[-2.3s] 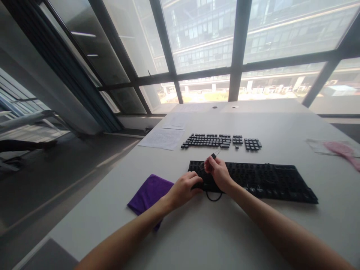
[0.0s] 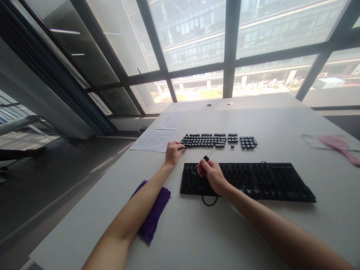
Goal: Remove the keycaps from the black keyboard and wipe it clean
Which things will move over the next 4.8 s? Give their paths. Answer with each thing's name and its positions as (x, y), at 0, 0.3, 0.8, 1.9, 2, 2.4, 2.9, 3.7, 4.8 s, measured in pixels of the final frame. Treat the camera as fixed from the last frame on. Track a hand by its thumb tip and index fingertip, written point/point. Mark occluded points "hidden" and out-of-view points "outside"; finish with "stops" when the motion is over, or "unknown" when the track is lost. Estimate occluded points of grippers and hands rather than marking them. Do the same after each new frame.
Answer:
black wire keycap puller: (206, 158) (206, 159) (225, 145) (224, 156) stops
long black spacebar keycap: hidden hidden (202, 179) (217, 185) (215, 183) (204, 174) (197, 167) (198, 148) (196, 147)
left hand: (184, 149)/(185, 147) (183, 149)/(184, 146) (205, 176)/(205, 173) (218, 190)/(220, 186) (218, 188)/(218, 184) (207, 175)/(206, 171) (198, 166)/(200, 163) (199, 150)/(199, 145) (196, 149)/(195, 143)
right hand: (201, 159)/(199, 167) (201, 159)/(199, 168) (219, 143)/(217, 151) (218, 158)/(218, 166) stops

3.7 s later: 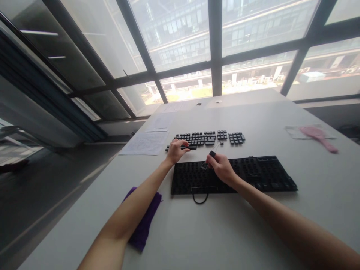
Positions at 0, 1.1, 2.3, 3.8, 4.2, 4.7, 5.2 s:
black wire keycap puller: (212, 154) (213, 153) (244, 150) (240, 151) stops
small black keycap: hidden hidden (226, 187) (198, 146) (197, 146) (202, 147) (202, 147)
small black keycap: hidden hidden hidden hidden hidden (232, 186) (229, 178)
left hand: (190, 150)/(189, 145) (186, 149)/(185, 144) (227, 194)/(227, 186) (200, 148)/(200, 148) (200, 146)/(200, 146) (236, 194)/(234, 185) (233, 182)/(233, 178)
right hand: (207, 156)/(207, 164) (207, 155)/(207, 163) (237, 150)/(234, 158) stops

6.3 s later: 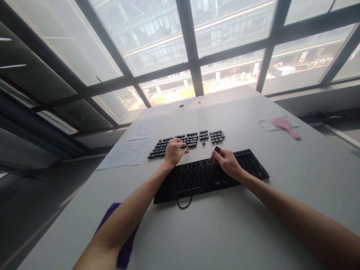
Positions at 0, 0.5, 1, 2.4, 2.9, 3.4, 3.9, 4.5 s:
small black keycap: hidden (217, 184) (219, 184) (188, 147) (188, 149) stops
left hand: (188, 149)/(187, 146) (223, 190)/(220, 182) (223, 187)/(223, 183) (193, 148)/(192, 145) (193, 149)/(192, 150) (192, 149)/(191, 150) (192, 146)/(189, 147) (227, 191)/(225, 183)

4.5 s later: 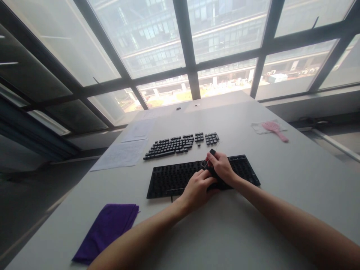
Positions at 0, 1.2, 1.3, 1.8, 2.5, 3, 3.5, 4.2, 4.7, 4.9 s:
small black keycap: (214, 185) (214, 184) (214, 185) (218, 185) (207, 168) (184, 143) (189, 150) (189, 149) (193, 151) (193, 152)
left hand: (220, 191)/(218, 184) (220, 187)/(218, 184) (220, 187)/(219, 185) (221, 188)/(222, 184) (208, 170)/(208, 163) (187, 143)/(188, 143) (188, 152)/(188, 149) (188, 152)/(187, 148) (194, 151)/(193, 151) (194, 150)/(194, 152)

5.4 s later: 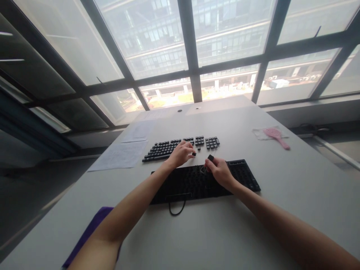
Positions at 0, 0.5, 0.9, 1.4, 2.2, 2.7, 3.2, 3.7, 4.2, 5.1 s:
black wire keycap puller: (210, 158) (210, 158) (210, 158) (210, 158) (210, 158) (210, 158) (210, 158) (223, 150) (241, 155) (239, 154)
small black keycap: (194, 154) (194, 156) (193, 154) (191, 154) (189, 152) (185, 155) (187, 153) (189, 153) stops
small black keycap: hidden hidden hidden hidden hidden hidden hidden hidden (223, 189) (202, 152)
left hand: (194, 156)/(195, 154) (194, 157)/(196, 153) (192, 157)/(194, 156) (192, 157)/(193, 153) (191, 153)/(192, 153) (186, 149)/(188, 147) (186, 155)/(186, 154) (194, 158)/(195, 159) (228, 197)/(226, 188) (206, 157)/(205, 155)
right hand: (205, 159)/(206, 168) (205, 160)/(206, 168) (205, 160)/(206, 168) (205, 159)/(205, 168) (205, 160)/(206, 168) (205, 160)/(206, 168) (205, 160)/(206, 169) (217, 150)/(214, 156) (235, 154)/(234, 163) (233, 156)/(232, 164)

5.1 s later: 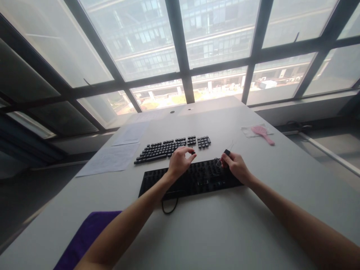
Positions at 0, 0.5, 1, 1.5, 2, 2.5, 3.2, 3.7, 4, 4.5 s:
small black keycap: hidden hidden hidden (219, 185) (220, 184) (215, 176) (257, 254) (225, 185) (220, 180) (221, 181)
left hand: (197, 157)/(196, 155) (191, 153)/(189, 150) (190, 152)/(189, 147) (224, 192)/(219, 183) (224, 188)/(222, 184) (220, 177)/(219, 177) (258, 269)/(261, 243) (224, 183)/(228, 180) (218, 178)/(223, 177) (218, 179)/(222, 178)

